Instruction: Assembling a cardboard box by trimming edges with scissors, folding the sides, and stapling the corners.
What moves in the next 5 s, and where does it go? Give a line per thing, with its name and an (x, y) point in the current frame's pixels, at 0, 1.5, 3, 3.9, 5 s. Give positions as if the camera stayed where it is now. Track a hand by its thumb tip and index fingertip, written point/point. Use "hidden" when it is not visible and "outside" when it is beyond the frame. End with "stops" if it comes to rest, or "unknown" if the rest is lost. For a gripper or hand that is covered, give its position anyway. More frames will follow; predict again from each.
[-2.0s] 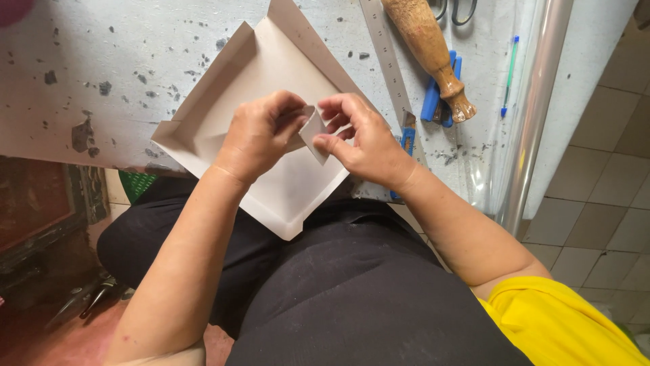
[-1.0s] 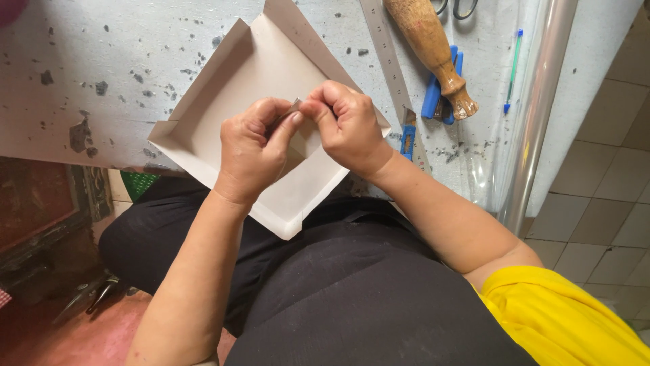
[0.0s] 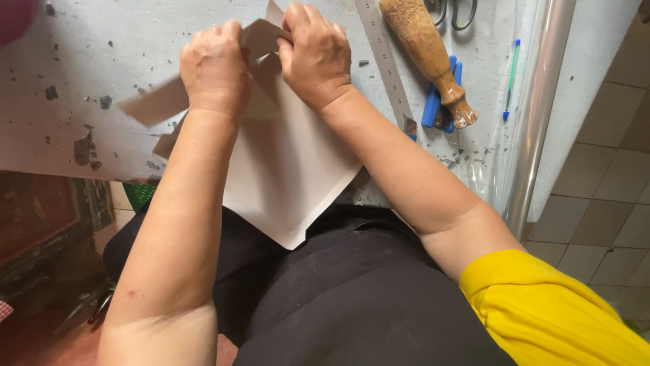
white cardboard box lid: (274, 137) (279, 144) (289, 142) (276, 139) (172, 109)
folded cardboard strip: (178, 94) (253, 34) (214, 57) (232, 38) (291, 97)
blue stapler: (439, 100) (439, 100) (436, 69) (302, 49) (317, 84)
left hand: (236, 62)/(231, 41) (251, 44)/(244, 9) (197, 69)/(206, 54) (213, 49)/(227, 34) (287, 93)/(278, 71)
right hand: (282, 46)/(291, 31) (276, 39)/(270, 29) (437, 73)/(433, 48) outside/(303, 17) (291, 78)/(314, 71)

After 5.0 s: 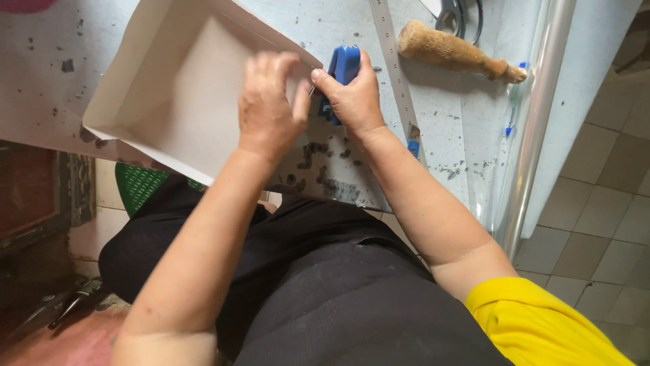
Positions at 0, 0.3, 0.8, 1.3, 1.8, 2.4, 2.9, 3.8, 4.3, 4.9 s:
white cardboard box lid: (198, 86) (203, 95) (206, 95) (207, 93) (209, 93) (211, 91) (211, 92) (203, 86) (205, 87) (204, 94)
folded cardboard strip: (312, 89) (317, 85) hidden hidden hidden hidden hidden (290, 101) (290, 110) (305, 82)
blue stapler: (341, 76) (346, 85) (323, 86) (314, 84) (315, 85) (315, 95) (353, 67) (375, 122) (375, 122) (376, 95)
left hand: (309, 86)/(302, 64) (308, 109)/(311, 96) (307, 106)/(307, 108) (317, 100)/(309, 93) (319, 108)/(312, 85) (322, 106)/(313, 101) (305, 131)/(315, 99) (276, 133)/(274, 129) (282, 136)/(276, 134) (293, 105)/(288, 108)
right hand: (315, 71)/(337, 67) (332, 59)/(343, 68) (300, 97)/(312, 84) (288, 95)/(311, 82) (291, 97)/(312, 82) (292, 105)/(315, 92) (375, 43)/(345, 58) (325, 62)/(297, 21) (319, 64)/(325, 64) (333, 80)/(330, 41)

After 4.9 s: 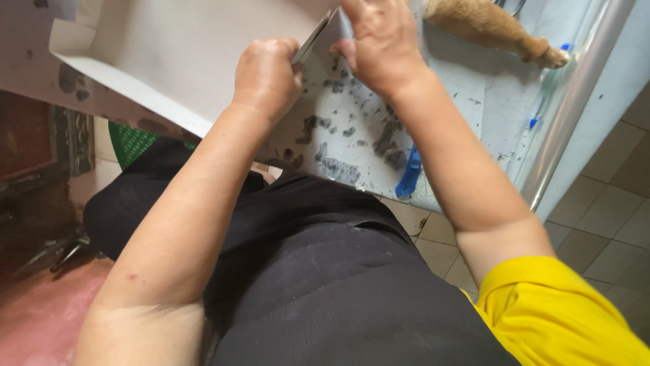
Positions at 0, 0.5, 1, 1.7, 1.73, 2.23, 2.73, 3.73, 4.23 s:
white cardboard box lid: (193, 46) (194, 34) (181, 39) (184, 43) (184, 44) (179, 47) (188, 57) (155, 34) (191, 13)
folded cardboard strip: (310, 43) (315, 41) hidden hidden hidden (283, 71) (257, 113) (292, 6) (329, 1)
blue stapler: (389, 66) (394, 32) outside outside outside outside (246, 48) (191, 108) (213, 102)
left hand: (295, 68)/(288, 72) (292, 73)/(295, 76) (287, 74)/(296, 71) (289, 70)/(284, 69) (287, 69)/(284, 69) (286, 98)/(277, 65) (242, 154)/(232, 140) (222, 146)/(139, 71) (154, 106)/(183, 81)
right hand: (342, 43)/outside (390, 49)/(387, 39) (285, 19)/(308, 7) (263, 9)/(317, 11) (263, 8)/(318, 11) outside/(302, 1) (213, 79)/(254, 57) (165, 128)/(221, 96) (182, 134)/(230, 101)

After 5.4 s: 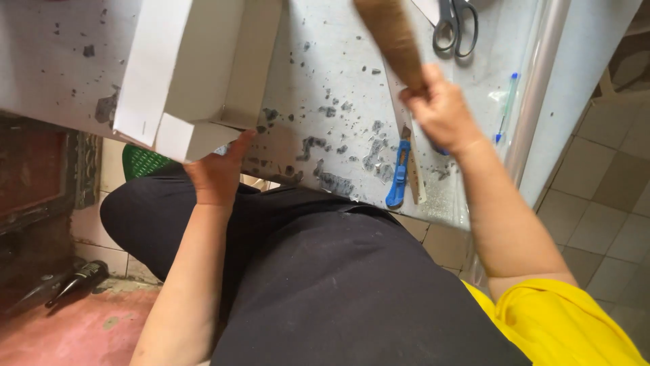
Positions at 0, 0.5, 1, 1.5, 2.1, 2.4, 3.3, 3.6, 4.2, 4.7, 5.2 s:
white cardboard box lid: (198, 71) (196, 71) (203, 75) (196, 75) (179, 58) (219, 66) (213, 59) (214, 62) (180, 39) (285, 94) (333, 31)
wooden pestle: (396, 46) (296, 27) (272, 118) (266, 108) (280, 99) (282, 108) (291, 97) (318, 64) (353, 49) (487, 54) (529, 72)
left hand: (254, 132)/(212, 117) (254, 132)/(220, 115) (250, 133)/(218, 116) (250, 130)/(211, 109) (242, 134)/(209, 118) (112, 86)/(45, 33) (189, 115)/(186, 121) (189, 112)/(185, 121) (185, 107)/(156, 98) (165, 120)/(212, 130) outside
right hand: (409, 96)/(406, 83) (310, 53)/(323, 20) (312, 148)/(305, 116) (300, 138)/(296, 105) (318, 145)/(318, 113) (315, 142)/(313, 113) (334, 137)/(334, 109) (341, 104)/(349, 69) (373, 99)/(382, 64) (407, 84)/(448, 26) (377, 111)/(380, 84)

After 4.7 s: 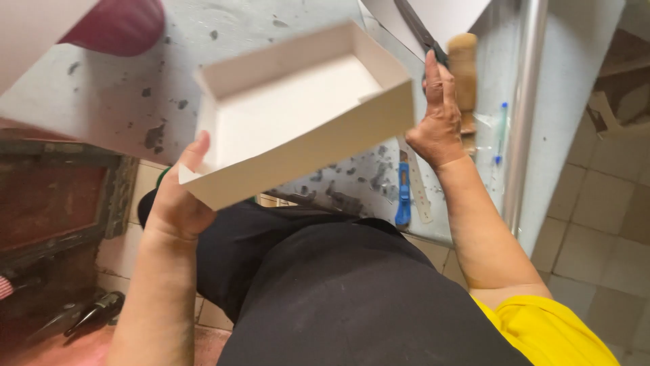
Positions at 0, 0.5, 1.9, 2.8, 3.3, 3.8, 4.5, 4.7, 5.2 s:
white cardboard box lid: (300, 114) (339, 69) (297, 75) (311, 105) (314, 108) (311, 110) (304, 88) (298, 90) (302, 86)
wooden pestle: (463, 81) (497, 90) stops
white cardboard box base: (36, 30) outside (317, 158) stops
left hand: (207, 131)/(241, 142) outside (232, 122)/(227, 118) (249, 154)/(246, 164) (258, 152)/(256, 157) (256, 158)/(248, 160) (247, 155)/(233, 158) (240, 149)/(224, 152) (268, 80)/(225, 27)
right hand: (403, 110)/(430, 62) (375, 128)/(378, 109) (371, 60)/(366, 78) (396, 124)/(396, 132) (397, 104)/(389, 120) (392, 119)/(388, 117) (385, 140)/(381, 132) (379, 149)/(375, 138) (361, 66)/(393, 23)

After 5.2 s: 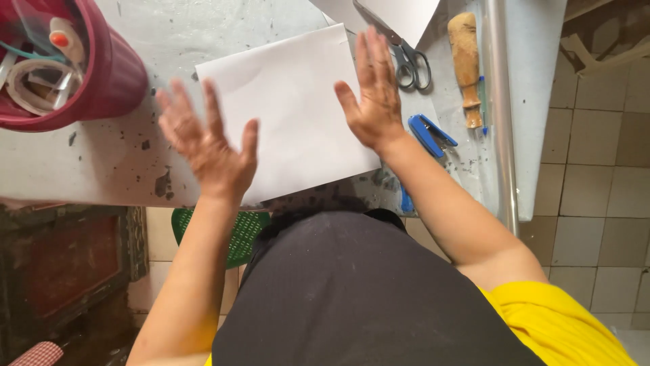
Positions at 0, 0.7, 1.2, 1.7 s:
white cardboard box lid: (289, 114) (284, 108) (261, 103) (336, 47)
dark red plastic bucket: (61, 63) (27, 3) outside outside
left hand: (258, 116)/(210, 82) (29, 55)/outside (216, 156)/(204, 141) (217, 148)/(229, 111)
right hand: (338, 83)/(358, 38) (353, 136)/(356, 140) (328, 140)/(341, 143) (438, 100)/(431, 99)

